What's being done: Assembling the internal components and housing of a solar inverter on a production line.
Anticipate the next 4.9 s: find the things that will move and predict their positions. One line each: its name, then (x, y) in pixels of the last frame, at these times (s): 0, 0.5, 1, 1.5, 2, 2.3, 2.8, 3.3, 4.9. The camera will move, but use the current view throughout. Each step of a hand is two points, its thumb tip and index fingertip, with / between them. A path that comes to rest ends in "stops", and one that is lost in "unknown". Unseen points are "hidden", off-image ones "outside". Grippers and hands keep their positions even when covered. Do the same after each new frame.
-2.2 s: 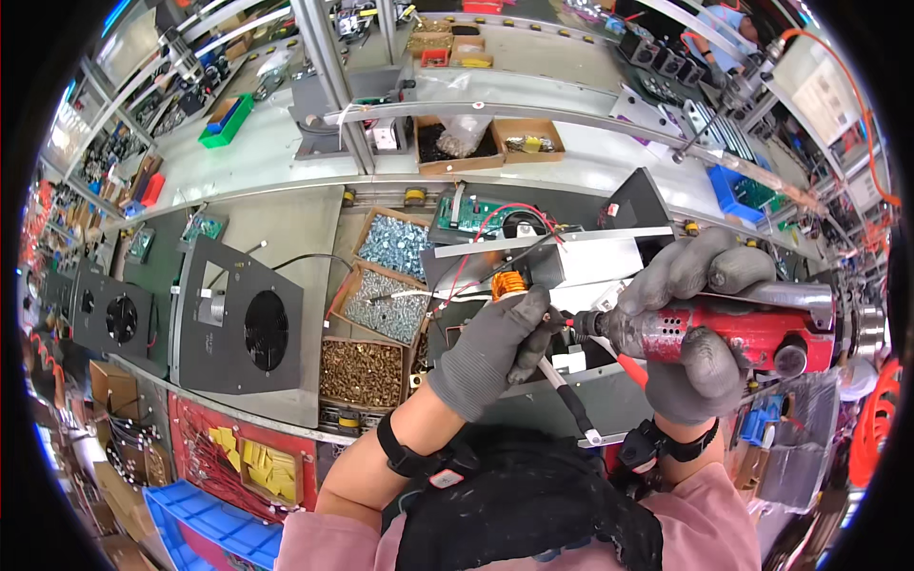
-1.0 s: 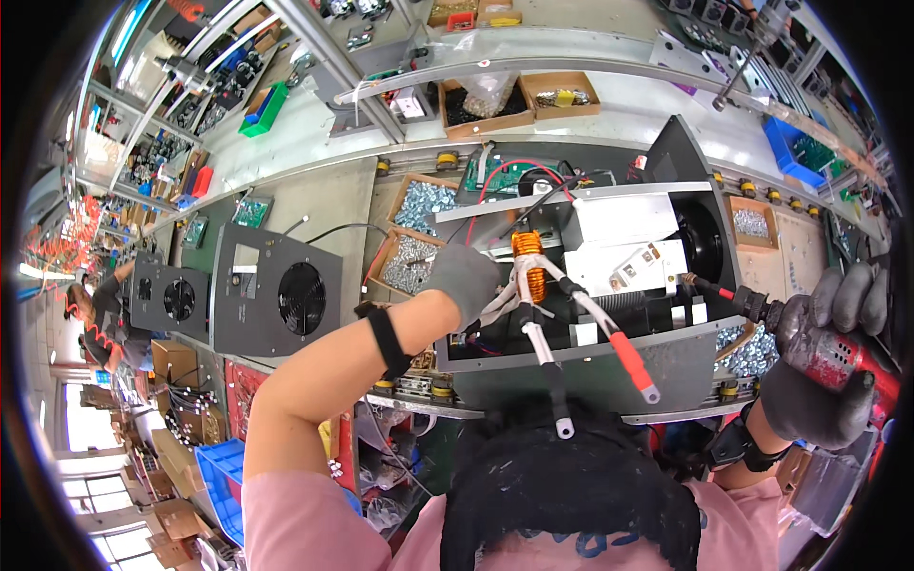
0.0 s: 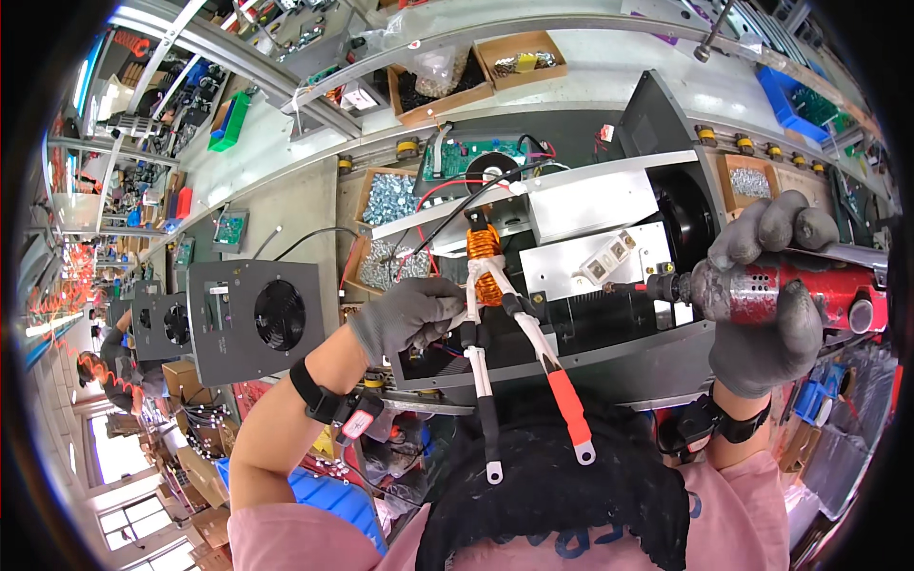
red pneumatic screwdriver: (771, 293) (746, 267) (697, 260) (639, 272) (599, 282) (589, 278) (624, 423) outside hidden
left hand: (462, 304)/(463, 311) (452, 299)/(471, 301) (481, 292)/(492, 312) (488, 331)/(493, 321) (489, 311)/(493, 315) (488, 302)/(498, 308) (450, 264)/(477, 265) (458, 330)/(499, 341) (283, 509)/(289, 506)
right hand: (797, 313)/(799, 218) (755, 278)/(760, 197) (691, 271)/(698, 202) (580, 283)/(604, 229) (546, 264)/(532, 246) (532, 272)/(529, 256) (640, 482)/(739, 287) outside unknown

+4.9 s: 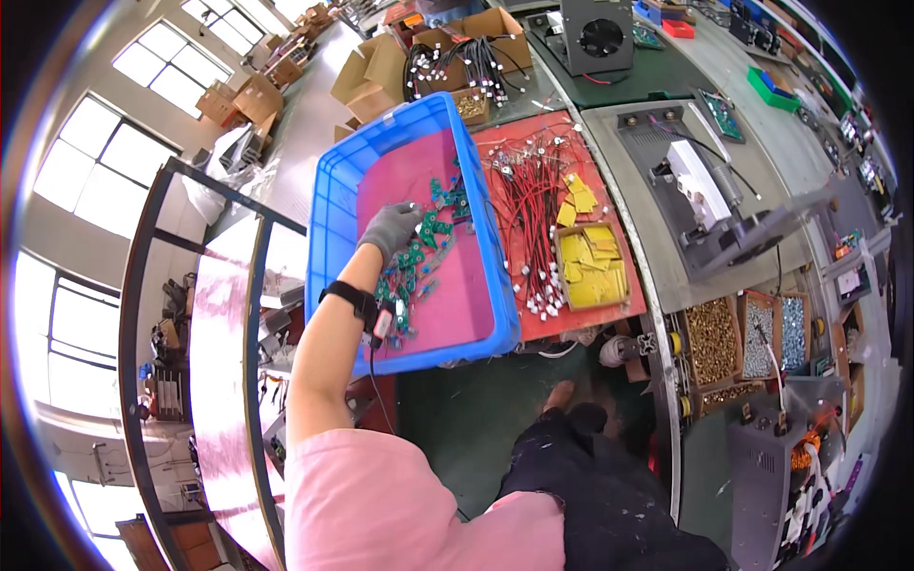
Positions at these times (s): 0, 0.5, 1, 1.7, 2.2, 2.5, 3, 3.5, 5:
gray inverter chassis with coil: (785, 478) (785, 478) (785, 478) (785, 478) (785, 478) (785, 478) (785, 478) (785, 478) (758, 503)
small green circuit board: hidden hidden (620, 225) (817, 525) (771, 535) (764, 530) (758, 536) (749, 538) (780, 570)
left hand: (428, 214)/(430, 220) (430, 219)/(419, 209) (627, 225)/(633, 149) unknown

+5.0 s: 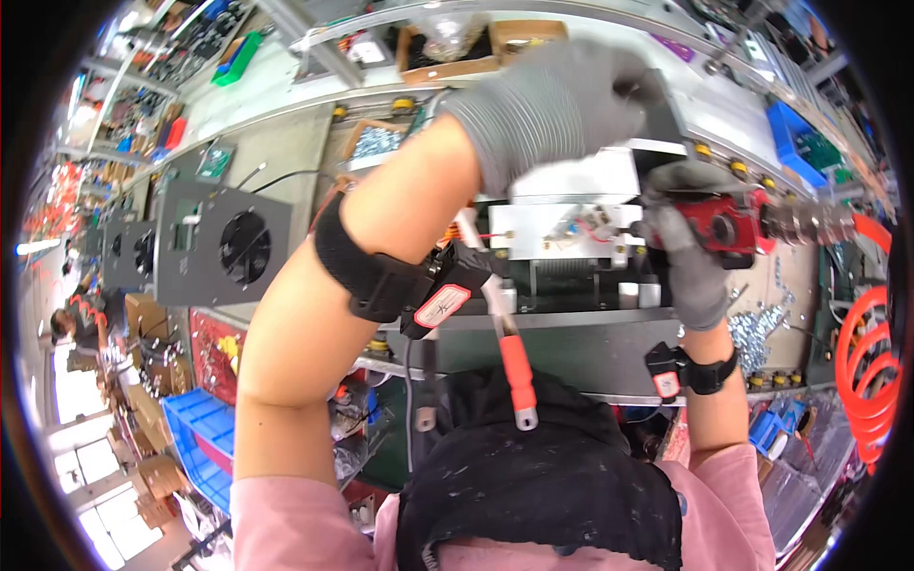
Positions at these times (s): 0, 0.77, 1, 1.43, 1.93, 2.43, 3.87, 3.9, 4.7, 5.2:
red pneumatic screwdriver: (710, 224) (809, 249) (819, 263) (823, 269) (815, 253) (849, 342) (862, 426) (865, 420) (827, 318) (802, 304)
gray inverter chassis with coil: (564, 264) (645, 271) (645, 271) (645, 271) (638, 272) (648, 264) stops
small green circuit board: (578, 226) (578, 226) (578, 226) (578, 226) (578, 226) (578, 226) (578, 226) (578, 226) (664, 256) (642, 261)
brass bolt: hidden hidden hidden hidden hidden hidden (785, 296) (785, 296) (764, 240) (743, 247)
left hand: (624, 114)/(630, 96) (439, 298)/(441, 281) (449, 317)/(453, 295) (417, 287)/(423, 289) (425, 283)/(421, 280) (384, 283)/(390, 281) (752, 241)/(726, 286) (754, 239)/(725, 276) (697, 254)/(688, 242) (682, 256)/(672, 247)
right hand: (661, 207)/(679, 174) (794, 229)/(797, 211) (806, 239)/(804, 233) (808, 255)/(812, 233) (798, 233)/(800, 216) (872, 362)/(890, 308) (847, 449)/(876, 414) unknown

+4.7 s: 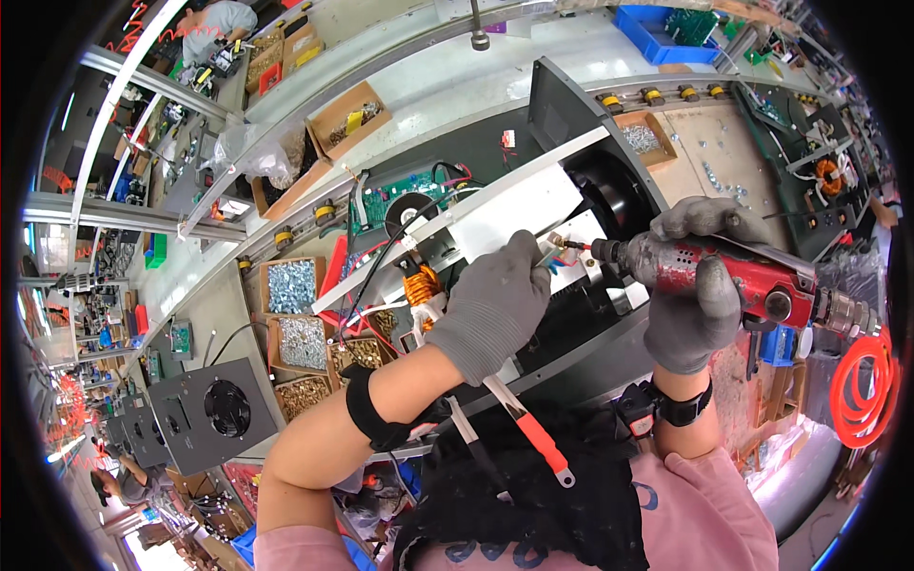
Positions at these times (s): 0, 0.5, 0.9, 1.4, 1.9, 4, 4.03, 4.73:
red pneumatic screwdriver: (721, 277) (675, 272) (673, 269) (671, 274) (605, 289) (325, 331) (323, 342) (254, 510)
small green circuit board: (551, 254) (549, 260) (528, 299) (528, 299) (528, 299) (528, 299) (528, 299) hidden
white cable with red sleeve: (533, 431) (533, 431) (548, 432) (472, 210) (480, 270) hidden hidden hidden
brass bolt: (557, 241) (546, 256) (540, 260) (536, 257) (472, 266) hidden hidden hidden
left hand: (535, 268)/(523, 258) (519, 280)/(511, 272) (546, 438)/(561, 397) (466, 223)/(460, 204) (469, 268)/(464, 261) (380, 297)/(388, 285) (377, 295)/(389, 280) (287, 326)/(335, 348)
right hand: (715, 280)/(735, 214) (667, 261)/(688, 207) (662, 258)/(681, 202) (663, 274)/(684, 213) (609, 309)/(629, 232) (315, 345)/(319, 280) (312, 352)/(315, 284) (278, 539)/(203, 505)

